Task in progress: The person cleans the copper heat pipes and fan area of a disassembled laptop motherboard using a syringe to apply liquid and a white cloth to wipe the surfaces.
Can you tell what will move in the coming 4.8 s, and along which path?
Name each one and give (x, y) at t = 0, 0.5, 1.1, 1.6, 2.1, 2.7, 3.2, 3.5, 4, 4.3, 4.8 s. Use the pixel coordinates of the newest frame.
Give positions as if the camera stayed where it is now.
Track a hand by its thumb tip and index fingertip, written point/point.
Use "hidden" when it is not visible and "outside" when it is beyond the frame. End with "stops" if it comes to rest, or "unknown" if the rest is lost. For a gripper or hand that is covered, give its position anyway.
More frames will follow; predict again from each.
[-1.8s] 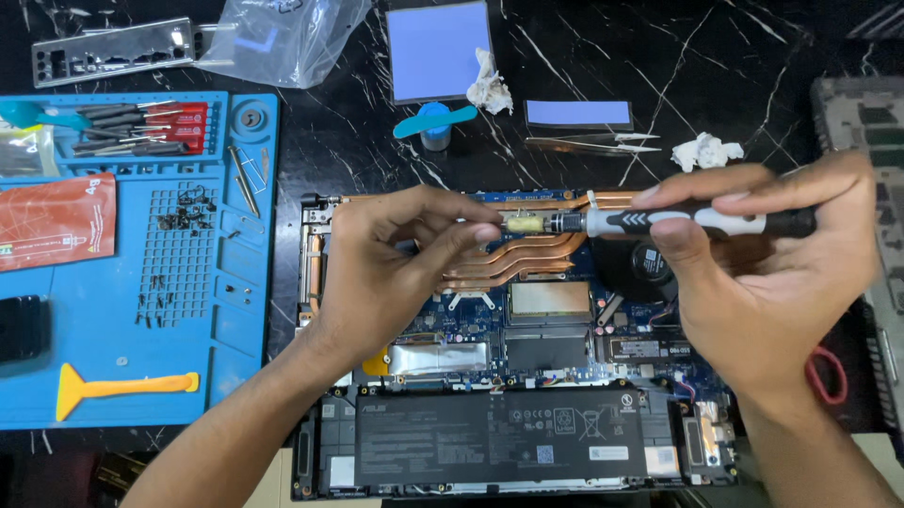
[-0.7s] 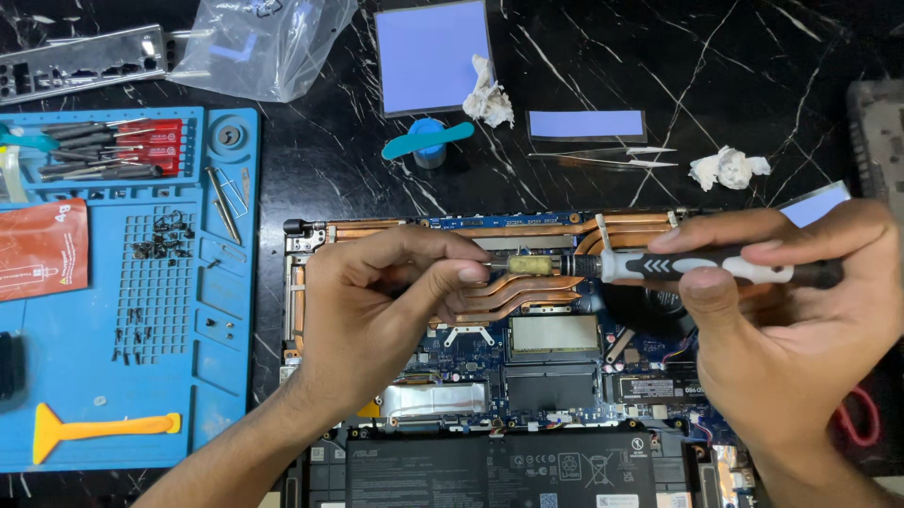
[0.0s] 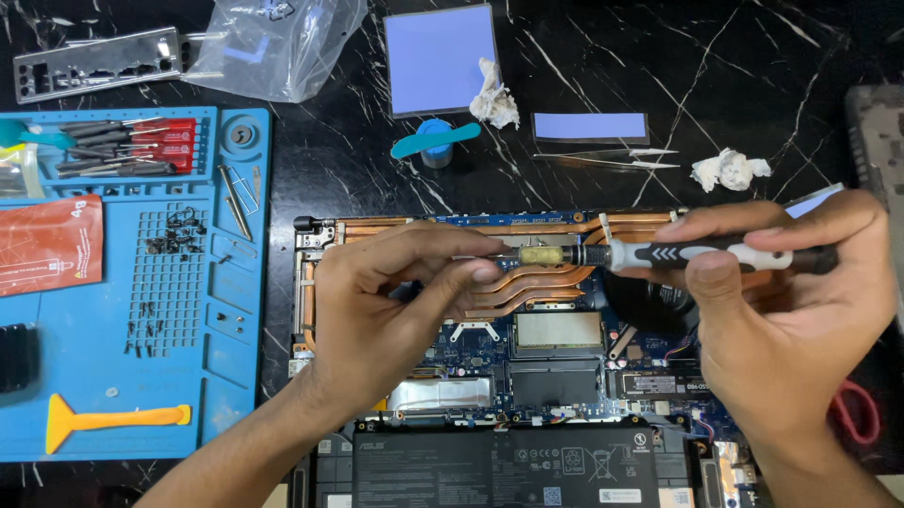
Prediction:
black and grey precision screwdriver: (664, 255) (660, 257) (729, 162) (636, 196) (618, 225) (576, 209) (584, 219) (591, 221) (571, 222) (583, 214) (586, 225)
left hand: (490, 264)/(493, 252) (494, 273)/(486, 262) (529, 315)/(504, 256) (542, 345)/(509, 265) (543, 350)/(510, 257) (543, 360)/(509, 259) (530, 363)/(476, 192) (504, 326)/(472, 187) (508, 332)/(472, 187) (525, 359)/(486, 193) (524, 356)/(481, 194)
right hand: (708, 248)/(769, 239) (724, 257)/(773, 241) (689, 153)/(719, 124) (584, 213)/(655, 116) (565, 252)/(619, 190) (521, 240)/(549, 202) (513, 236)/(575, 182) (518, 242)/(572, 195) (535, 247)/(548, 188) (528, 245)/(581, 179) (533, 249)/(571, 201)

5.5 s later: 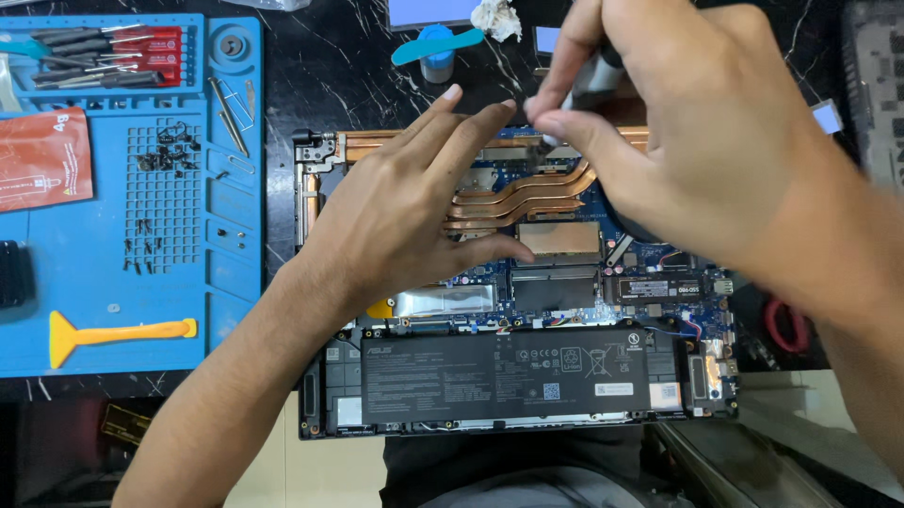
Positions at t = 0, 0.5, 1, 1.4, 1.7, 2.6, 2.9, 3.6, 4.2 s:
black and grey precision screwdriver: (586, 87) (592, 91) (587, 91) (578, 113) (602, 100) (670, 133) (662, 134) (665, 141) (665, 150)
left hand: (530, 264)/(506, 108) (498, 169)/(467, 178) (488, 161)/(482, 164) (495, 168)/(488, 161) (490, 162)/(488, 155) (501, 172)/(505, 154) (493, 162)/(498, 151) (435, 115)/(450, 104) (443, 125)/(463, 113)
right hand: (535, 112)/(577, 73) (530, 120)/(589, 68) (536, 120)/(586, 56) (524, 149)/(566, 88) (547, 131)/(583, 77) (665, 120)/(727, 84) (654, 110)/(750, 91) (690, 123)/(770, 127) (692, 144)/(720, 148)

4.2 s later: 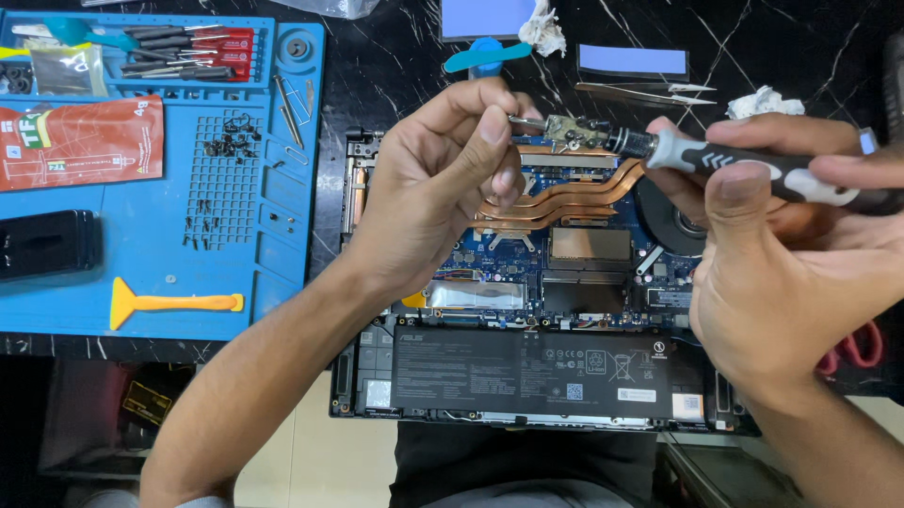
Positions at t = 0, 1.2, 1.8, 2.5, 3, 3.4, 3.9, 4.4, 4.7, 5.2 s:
black and grey precision screwdriver: (706, 159) (814, 178) (758, 176) (713, 200) (699, 175) (703, 170) (692, 173) (703, 171) (705, 174) (698, 174)
left hand: (500, 124)/(519, 115) (587, 287)/(592, 226) (588, 308)/(586, 226) (587, 310)/(588, 226) (586, 312)/(589, 228) (584, 313)/(591, 228) (585, 312)/(591, 228) (569, 206)/(540, 208) (540, 181)/(549, 194) (562, 193)/(485, 230)
right hand: (735, 153)/(760, 161) (805, 188)/(813, 148) (705, 184)/(817, 100) (679, 220)/(746, 186) (643, 200)/(689, 176) (624, 185)/(721, 145) (633, 202)/(690, 165) (651, 198)/(701, 144) (645, 206)/(700, 152) (640, 195)/(713, 153)

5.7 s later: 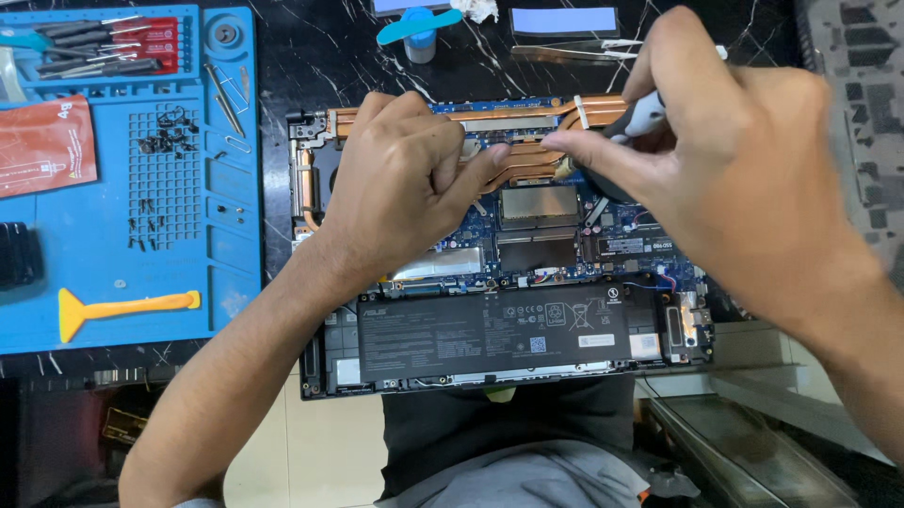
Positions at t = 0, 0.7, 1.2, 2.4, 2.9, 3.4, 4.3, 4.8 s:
black and grey precision screwdriver: (629, 124) (625, 125) (655, 141) (667, 159) (670, 158) (653, 137) (635, 63) (626, 64)
left hand: (502, 155)/(433, 195) (509, 159)/(444, 191) (520, 172)/(521, 151) (492, 135)/(495, 127) (479, 134)/(490, 119) (467, 119)/(486, 102) (448, 104)/(462, 76) (412, 117)/(388, 93)
right hand: (555, 153)/(640, 103) (589, 143)/(633, 95) (670, 119)/(746, 113) (647, 141)/(735, 151) (688, 157)/(788, 166) (672, 134)/(775, 143) (660, 39)/(687, 34) (637, 39)/(630, 42)

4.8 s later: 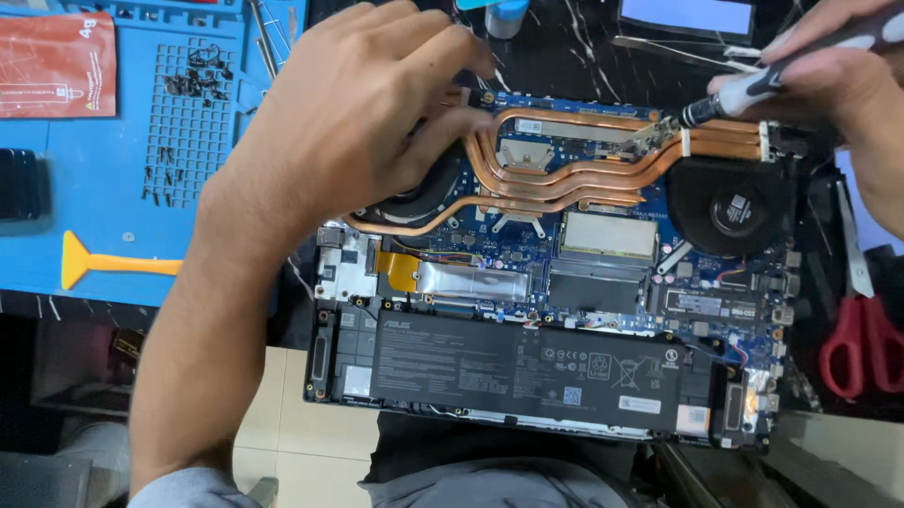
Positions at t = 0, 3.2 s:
black and grey precision screwdriver: (763, 82) (536, 35)
left hand: (493, 112)/(471, 78) (479, 154)/(408, 133)
right hand: (792, 53)/(775, 54) (509, 69)/(488, 23)

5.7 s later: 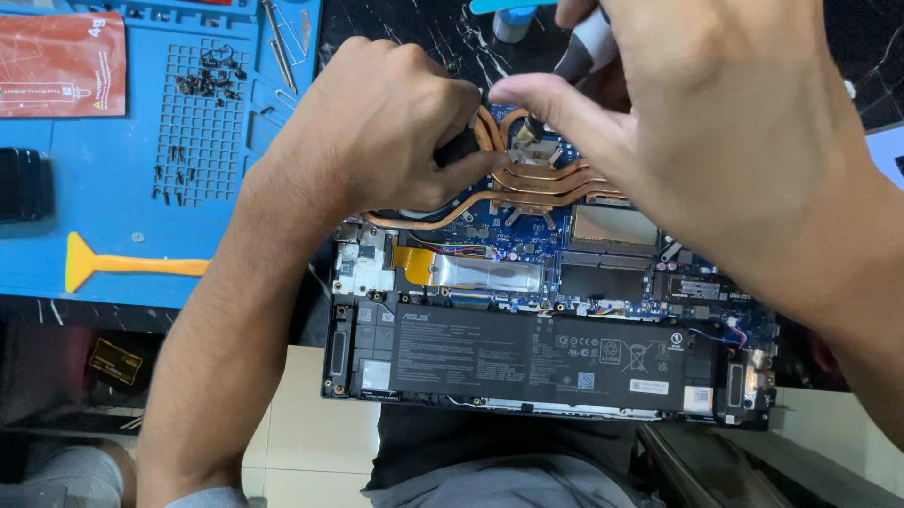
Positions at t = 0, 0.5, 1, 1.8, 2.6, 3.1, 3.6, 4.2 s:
black and grey precision screwdriver: (573, 63) (580, 55) (600, 70) (777, 168) (763, 155) (796, 154) (809, 144) (827, 152)
left hand: (497, 155)/(428, 135) (495, 155)/(425, 137) (505, 163)/(482, 96) (598, 155)/(610, 135) (592, 109)/(595, 92) (576, 80)/(587, 68) (575, 80)/(583, 77) (584, 91)/(594, 85)
right hand: (504, 101)/(593, 29) (541, 88)/(574, 29) (560, 100)/(594, 36) (736, 159)/(865, 161) (695, 146)/(838, 157) (772, 143)/outside (791, 127)/outside (799, 135)/outside

